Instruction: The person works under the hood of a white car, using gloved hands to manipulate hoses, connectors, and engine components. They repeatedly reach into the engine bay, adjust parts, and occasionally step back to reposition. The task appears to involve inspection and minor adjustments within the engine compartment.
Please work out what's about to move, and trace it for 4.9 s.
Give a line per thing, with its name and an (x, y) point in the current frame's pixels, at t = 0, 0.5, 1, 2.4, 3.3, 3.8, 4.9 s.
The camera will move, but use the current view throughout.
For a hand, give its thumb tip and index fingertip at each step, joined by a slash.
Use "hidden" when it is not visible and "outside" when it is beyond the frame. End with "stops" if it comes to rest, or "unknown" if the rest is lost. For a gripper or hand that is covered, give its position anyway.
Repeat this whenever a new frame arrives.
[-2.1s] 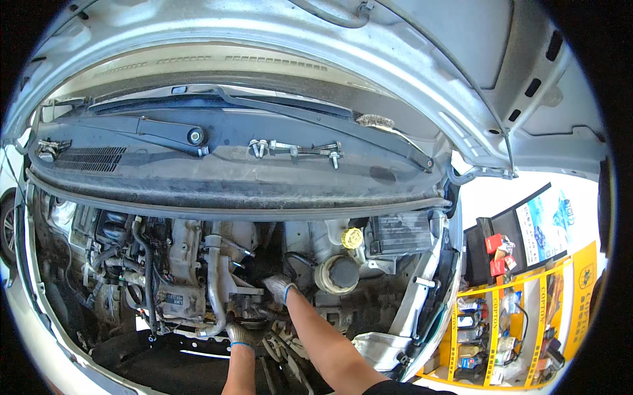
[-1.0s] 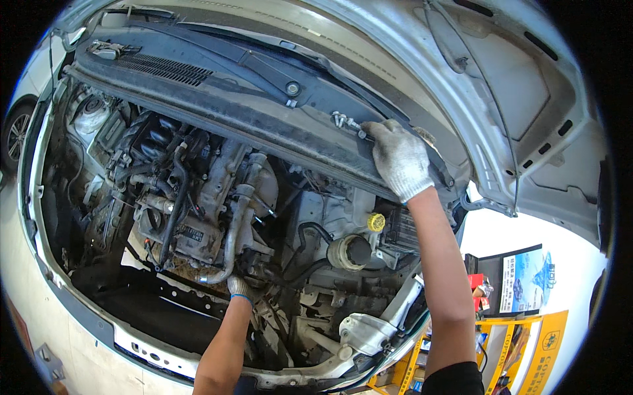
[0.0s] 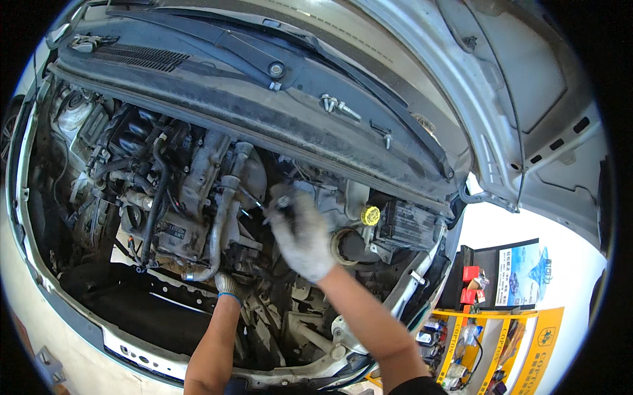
left hand: (233, 262)/(241, 247) (220, 260)/(236, 252) (225, 265)/(232, 257) (230, 261)/(228, 264) (224, 264)/(232, 254) (224, 265)/(231, 257) (219, 261)/(230, 254)
right hand: (281, 212)/(284, 193) (251, 219)/(248, 217) (247, 217)/(247, 218) (253, 217)/(257, 223) (245, 224)/(242, 224) (247, 220)/(245, 227) (251, 220)/(255, 217)

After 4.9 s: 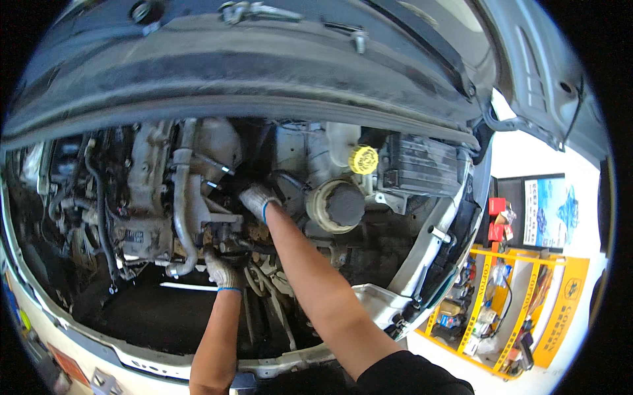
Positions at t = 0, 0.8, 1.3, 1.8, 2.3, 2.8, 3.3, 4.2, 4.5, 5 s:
left hand: (205, 243)/(217, 229) (204, 244)/(217, 231) (206, 240)/(220, 229) (205, 243)/(221, 229) (205, 241)/(218, 230) (206, 238)/(223, 227) (203, 241)/(223, 227) (206, 234)/(223, 218) (211, 230)/(228, 213) (217, 232)/(225, 215)
right hand: (233, 185)/(238, 179) (242, 200)/(248, 195) (237, 199)/(240, 187) (243, 201)/(246, 196) (218, 200)/(214, 198) (212, 200)/(212, 195) (214, 197)/(212, 193) (285, 138)/(307, 139) (351, 32)/(374, 52) (340, 103)/(351, 75)

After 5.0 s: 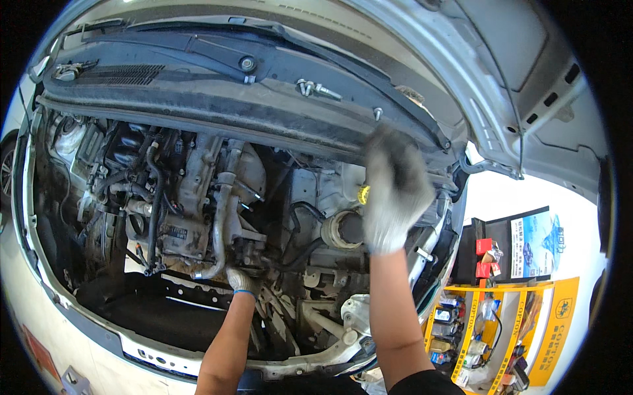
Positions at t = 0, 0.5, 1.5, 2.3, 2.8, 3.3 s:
left hand: (237, 252)/(248, 238) (234, 255)/(244, 247) (240, 254)/(245, 257) (237, 257)/(234, 257) (240, 256)/(241, 257) (219, 252)/(232, 252)
right hand: (370, 157)/(377, 143) (274, 225)/(275, 222) (260, 226)/(266, 226) (257, 228)/(264, 228) (260, 231)/(268, 230) (301, 284)/(308, 265)

